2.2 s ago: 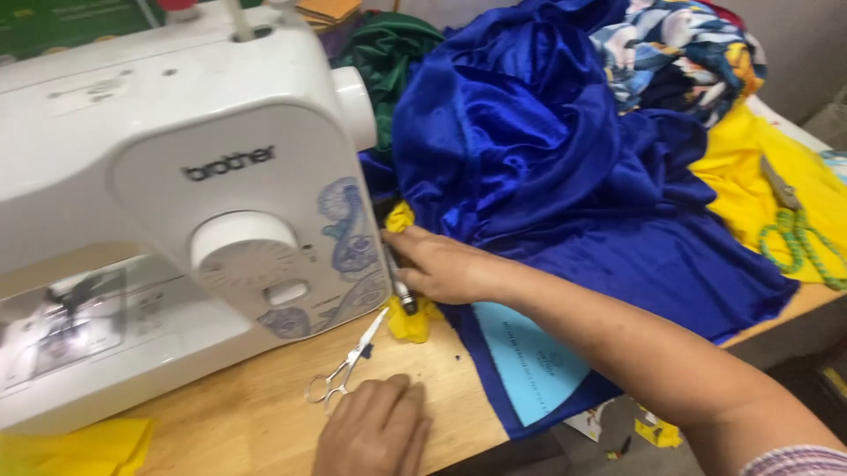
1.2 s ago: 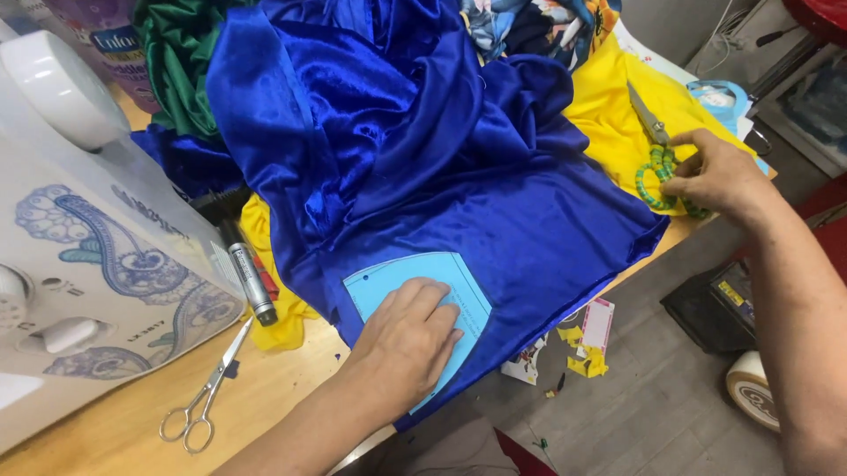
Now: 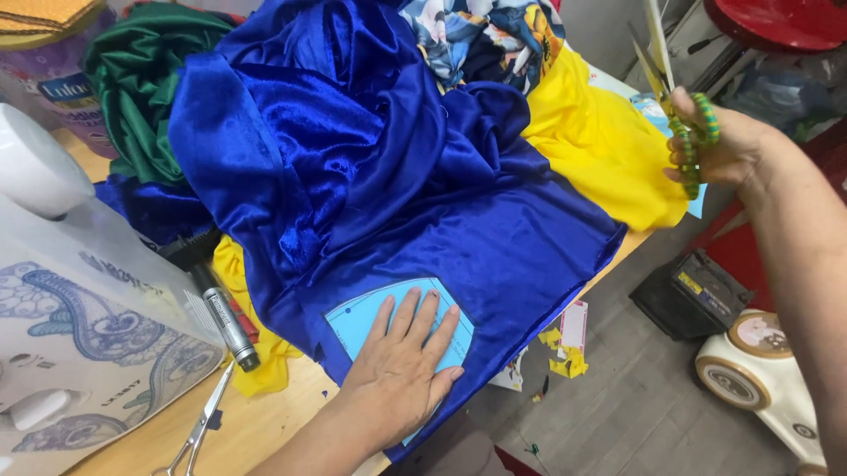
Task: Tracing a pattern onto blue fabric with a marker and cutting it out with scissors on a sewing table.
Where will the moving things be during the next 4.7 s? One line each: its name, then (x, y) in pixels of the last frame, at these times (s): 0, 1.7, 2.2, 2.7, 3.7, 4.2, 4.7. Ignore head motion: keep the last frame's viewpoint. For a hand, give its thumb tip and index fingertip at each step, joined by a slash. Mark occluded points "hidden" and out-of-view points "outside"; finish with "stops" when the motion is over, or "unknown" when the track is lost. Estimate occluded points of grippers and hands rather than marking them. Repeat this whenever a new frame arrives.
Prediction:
large shears with green-yellow handles: (672, 108) outside outside outside (579, 440) (594, 453) (568, 425)
left hand: (462, 367)/(457, 310) (462, 385)/(446, 337) (457, 422)/(457, 338) (463, 392)/(481, 346) (485, 408)/(463, 326) (480, 390)/(455, 333) (464, 363)/(450, 329)
right hand: (669, 97)/(673, 124) outside unknown

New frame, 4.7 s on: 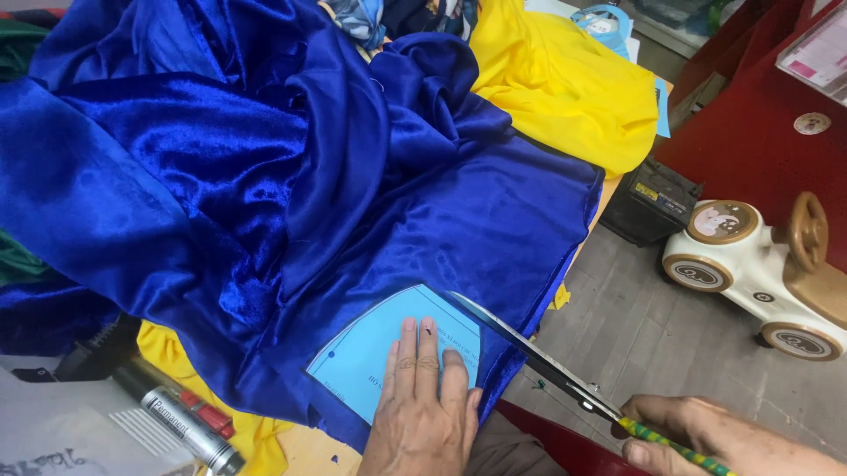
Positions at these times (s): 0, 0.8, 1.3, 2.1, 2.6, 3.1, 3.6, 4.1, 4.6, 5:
large shears with green-yellow handles: (602, 410) (579, 394) (580, 387) (632, 385) (618, 352) (601, 303) (595, 270) (561, 263) (531, 264) (534, 271)
light blue paper pattern: (394, 357) (394, 357) (394, 357) (400, 383) outside outside outside stops
left hand: (481, 386)/(454, 351) (479, 383)/(452, 357) (474, 373)/(448, 343) (456, 381)/(449, 375) outside unknown
right hand: (621, 446)/(637, 463) (598, 431)/(603, 433) (635, 415)/(609, 396) (684, 386)/(649, 428) (676, 359)/(644, 379) (638, 303)/(619, 325) (653, 271)/(618, 279) (617, 262)/(584, 277) (585, 268)/(570, 281) (584, 265)/(568, 293)

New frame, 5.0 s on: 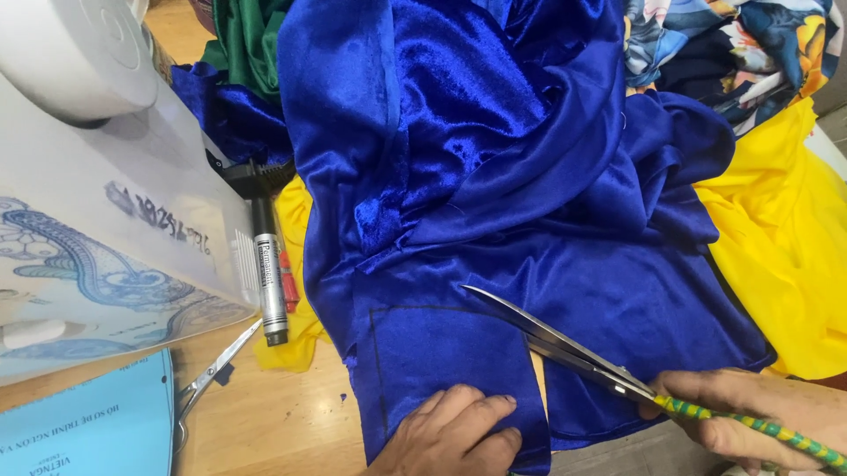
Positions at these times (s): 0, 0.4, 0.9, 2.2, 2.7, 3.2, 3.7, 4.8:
large shears with green-yellow handles: (635, 389) (634, 386) (635, 373) (645, 344) (636, 345) (611, 337) (608, 335) (595, 324)
left hand: (499, 450)/(515, 438) (501, 443)/(514, 436) (502, 446)/(511, 439) (499, 465)/(504, 447) stops
right hand: (708, 431)/(650, 436) (705, 429)/(651, 435) (702, 422)/(664, 418) (696, 399)/(653, 366) (702, 398)/(656, 369) (669, 381)/(642, 370) (661, 381)/(640, 368) (643, 374)/(628, 347)

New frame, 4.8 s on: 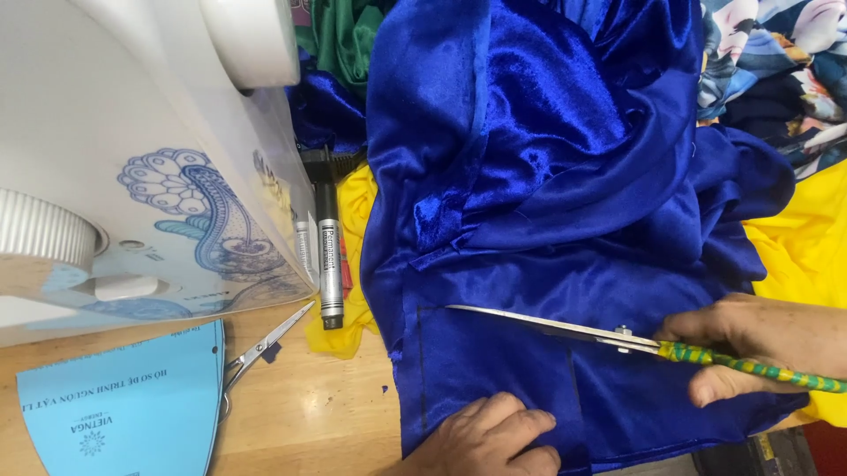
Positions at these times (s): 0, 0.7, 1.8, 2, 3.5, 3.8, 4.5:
large shears with green-yellow handles: (638, 344) (603, 329) (597, 323) (611, 325) hidden hidden outside
left hand: (540, 463)/(547, 460) (541, 470)/(547, 463) (545, 475)/(544, 470) outside outside outside outside
right hand: (689, 398)/(668, 371) (653, 387)/(642, 359) (634, 382)/(667, 350) (674, 384)/(637, 348) unknown

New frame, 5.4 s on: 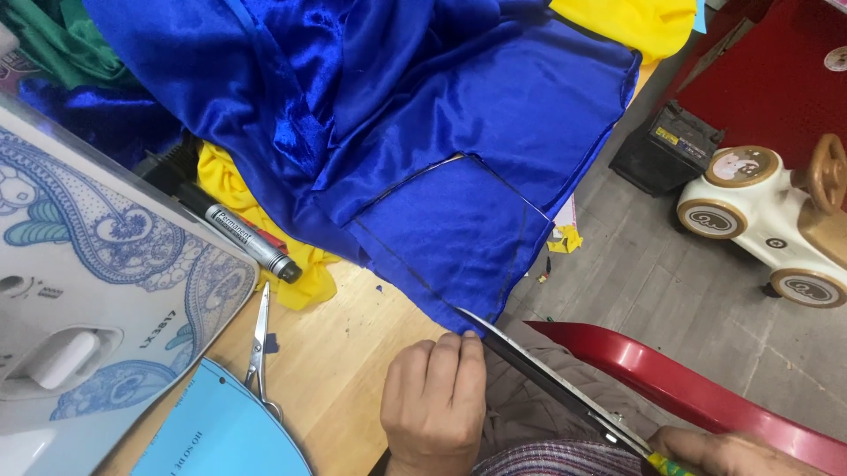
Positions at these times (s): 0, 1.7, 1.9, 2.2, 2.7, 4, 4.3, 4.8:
large shears with green-yellow handles: (622, 436) hidden (576, 407) (556, 386) (541, 373) (511, 337) (506, 341) (629, 310)
left hand: (467, 336)/(470, 340) (470, 342)/(475, 342) (473, 344)/(476, 343) (469, 345)/(473, 343) (470, 349)/(475, 345) (461, 357)/(470, 345) (463, 365)/(467, 353) (410, 336)/(419, 296)

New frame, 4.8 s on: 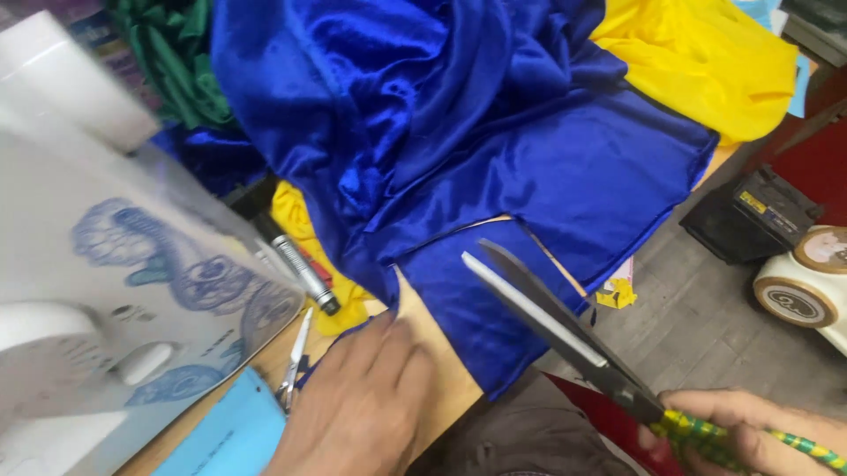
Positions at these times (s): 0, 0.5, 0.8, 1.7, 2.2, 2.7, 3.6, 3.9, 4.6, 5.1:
large shears with green-yellow handles: (635, 399) (692, 332) (672, 212) (650, 100) (701, 147) (754, 405) (674, 362) stops
large blue satin fabric: (443, 132) (443, 132) (418, 96) (400, 51) (390, 73) stops
small blue satin piece: (487, 304) (515, 303) (522, 280) (532, 261) (510, 238) (509, 231) (513, 219) stops
left hand: (409, 378)/(423, 343) (512, 310)/(537, 263) (543, 305)/(525, 236) (524, 170)/(525, 150) (538, 253)/(520, 192) (548, 269)/(553, 268) (558, 252)/(561, 257) stops
right hand: (743, 431)/(654, 432) (752, 333)/(685, 376) (707, 207)/(689, 271) (619, 114)/(680, 131) (707, 175)/(757, 194) (801, 418)/(765, 420) (703, 386)/(693, 366) (713, 390)/(692, 367) (715, 381)/(695, 367) (714, 393)/(692, 387)

